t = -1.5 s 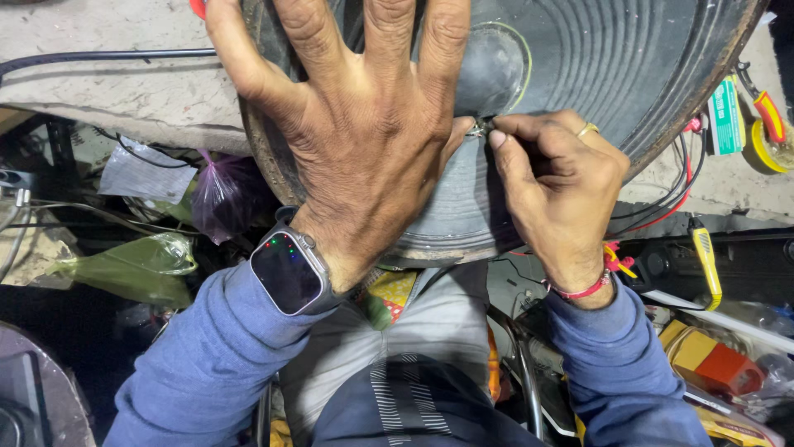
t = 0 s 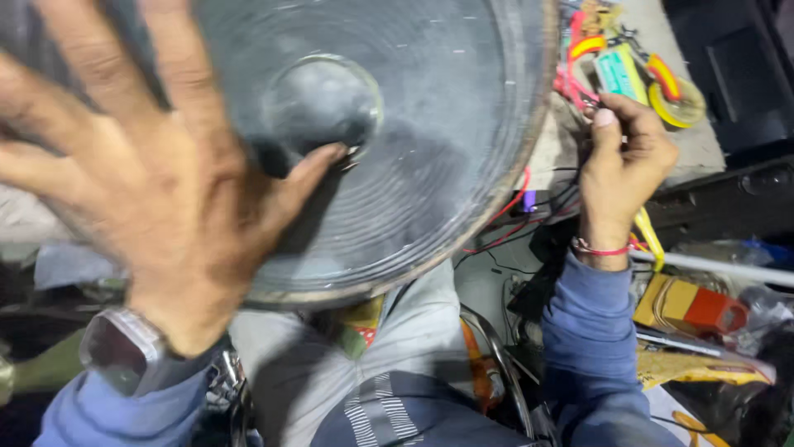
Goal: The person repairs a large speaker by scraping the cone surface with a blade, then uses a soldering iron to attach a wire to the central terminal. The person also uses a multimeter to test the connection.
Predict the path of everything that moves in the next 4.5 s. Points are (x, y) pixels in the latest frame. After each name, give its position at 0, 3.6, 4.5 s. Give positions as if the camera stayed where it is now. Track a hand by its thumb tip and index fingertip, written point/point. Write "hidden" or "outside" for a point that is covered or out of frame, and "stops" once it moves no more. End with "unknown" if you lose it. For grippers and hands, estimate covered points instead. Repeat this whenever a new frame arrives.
red-handled scalpel: hidden (597, 66) (345, 281)
right hand: (609, 113)/(610, 99) (572, 48)/(572, 51) (314, 296)/(323, 288)

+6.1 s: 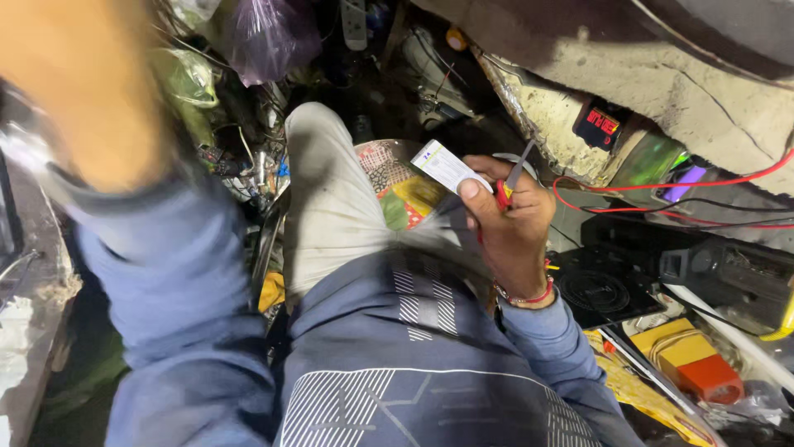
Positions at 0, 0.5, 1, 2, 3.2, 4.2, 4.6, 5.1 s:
red-handled scalpel: (505, 191) (485, 194) (474, 190) (463, 183) (483, 199) (509, 129) (384, 157) (426, 165)
white foil blade packet: (449, 169) (437, 187) (433, 190) (427, 174) (421, 169) (445, 139) (353, 140) hidden
steel scalpel blade: hidden hidden hidden hidden hidden hidden (306, 180) (324, 164)
right hand: (466, 181)/(467, 164) (449, 192)/(446, 189) (442, 192)/(441, 189) (436, 184)/(428, 176) (440, 182)/(457, 172) (483, 101)/(479, 118) (367, 146)/(367, 142) (409, 174)/(400, 125)

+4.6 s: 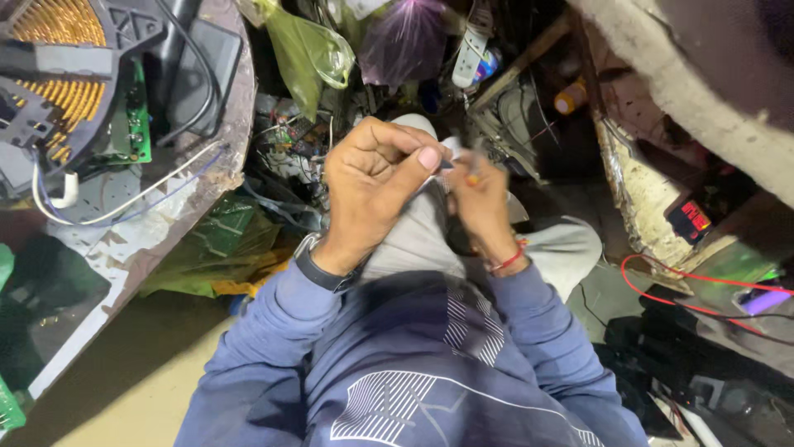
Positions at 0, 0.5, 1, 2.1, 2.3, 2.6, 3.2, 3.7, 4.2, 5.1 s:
red-handled scalpel: (473, 179) (525, 195) (565, 197) (533, 227) (532, 229) (532, 231) (533, 233) (534, 237) stops
steel scalpel blade: (444, 163) (447, 159) (502, 179) (499, 193) (500, 195) (500, 200) (500, 203) (500, 206) stops
left hand: (429, 153)/(418, 145) (449, 169)/(461, 139) (488, 171)/(490, 135) (483, 175)/(481, 176) (483, 176)/(480, 177) (485, 178)/(480, 180) (483, 180)/(482, 182) (482, 184)/(479, 185) (483, 197)/(480, 196) (489, 191)/(487, 190)
right hand: (463, 164)/(462, 161) (511, 196)/(513, 154) (530, 191)/(554, 173) (517, 238)/(522, 209) (517, 241)/(521, 212) (516, 241)/(520, 213) (518, 243)/(521, 215) (517, 247)/(520, 219) (514, 246)/(519, 222) (520, 251)/(536, 226)

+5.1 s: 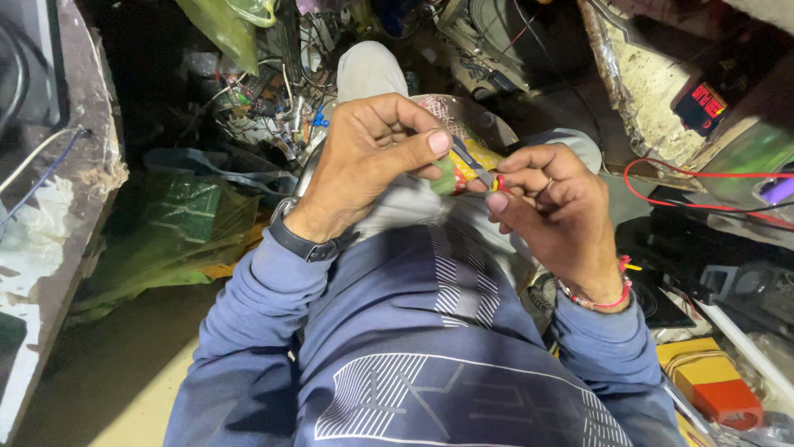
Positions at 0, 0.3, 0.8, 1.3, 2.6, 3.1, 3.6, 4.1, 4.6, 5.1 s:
red-handled scalpel: (504, 186) (506, 187) (504, 188) outside outside outside outside outside outside outside
steel scalpel blade: (464, 154) (466, 149) (469, 151) hidden outside outside outside outside outside outside
right hand: (492, 198)/(505, 166) (497, 195)/(533, 177) (498, 202)/(536, 188) outside outside outside outside outside outside outside

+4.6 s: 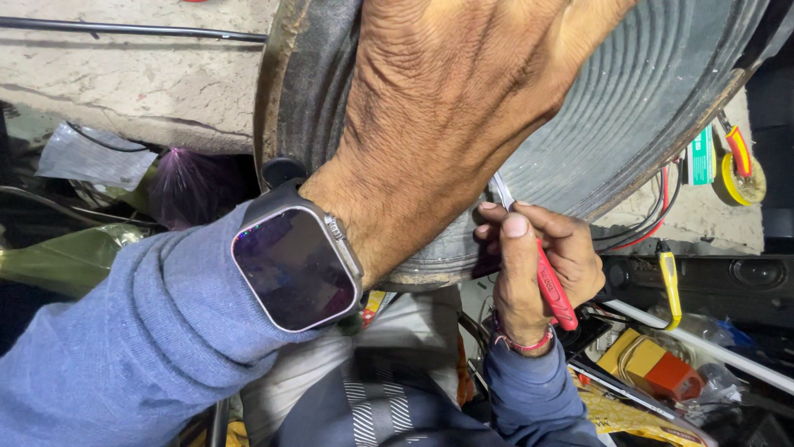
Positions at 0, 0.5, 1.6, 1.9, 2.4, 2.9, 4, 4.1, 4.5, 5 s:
red-handled scalpel: (546, 273) (535, 273) (533, 280) (560, 275) (559, 272) (568, 268) (527, 275) (533, 271) (610, 196) (637, 169)
steel scalpel blade: (499, 183) (493, 180) (485, 178) (519, 165) (498, 183) (501, 182) (481, 174) (482, 174) (502, 160) (510, 152)
left hand: (501, 83)/(574, 28) (510, 74)/(589, 20) (494, 50)/outside (529, 66)/(587, 2) (577, 227)/(563, 218) (533, 161)/(530, 160) (487, 24)/outside (480, 26)/outside (488, 25)/outside (512, 58)/outside
right hand: (521, 216)/(527, 209) (512, 215)/(515, 207) (512, 224)/(506, 212) (523, 219)/(543, 198) (516, 215)/(523, 205) (520, 211)/(520, 201) (504, 211)/(501, 203) (500, 207)/(501, 200) (541, 177)/(550, 158) (546, 152)/(568, 160)

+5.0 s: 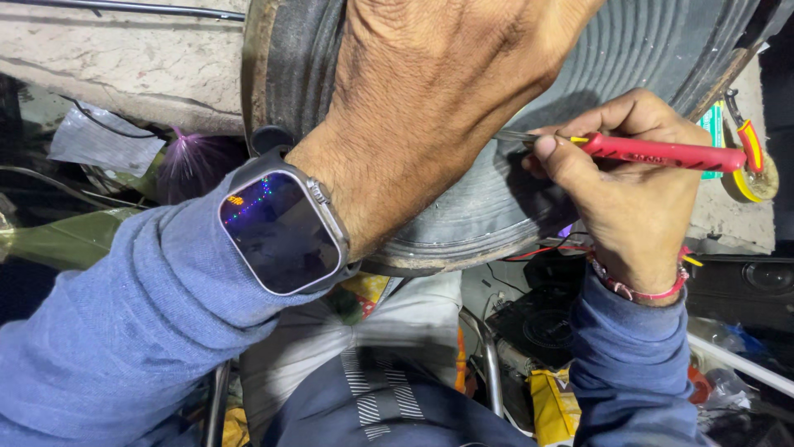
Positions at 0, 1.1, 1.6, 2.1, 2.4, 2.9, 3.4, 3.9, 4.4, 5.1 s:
large grey speaker: (478, 89) (482, 90) (478, 90) (484, 83) (484, 81) (477, 86) (482, 90) (497, 76) (514, 59) (520, 63)
red-handled scalpel: (639, 150) (562, 256) (534, 264) (522, 266) (574, 235) (584, 229) (657, 137) (633, 83) (646, 92) (631, 150)
steel scalpel blade: (511, 135) (498, 166) (490, 174) (482, 158) (500, 159) (501, 157) (522, 133) (518, 122) (514, 112) (505, 164)
left hand: (511, 34)/outside (482, 66)/outside (485, 53)/outside (493, 7)/outside outside (498, 27)/outside (509, 47)/outside unknown
right hand: (547, 135)/(570, 143) (516, 187)/(537, 199) (501, 208)/(516, 201) (492, 201)/(501, 201) (522, 178)/(543, 185) (523, 176)/(545, 185) (553, 137)/(580, 134) (547, 103)/(611, 86) (559, 111)/(628, 83) (551, 145)/(602, 140)

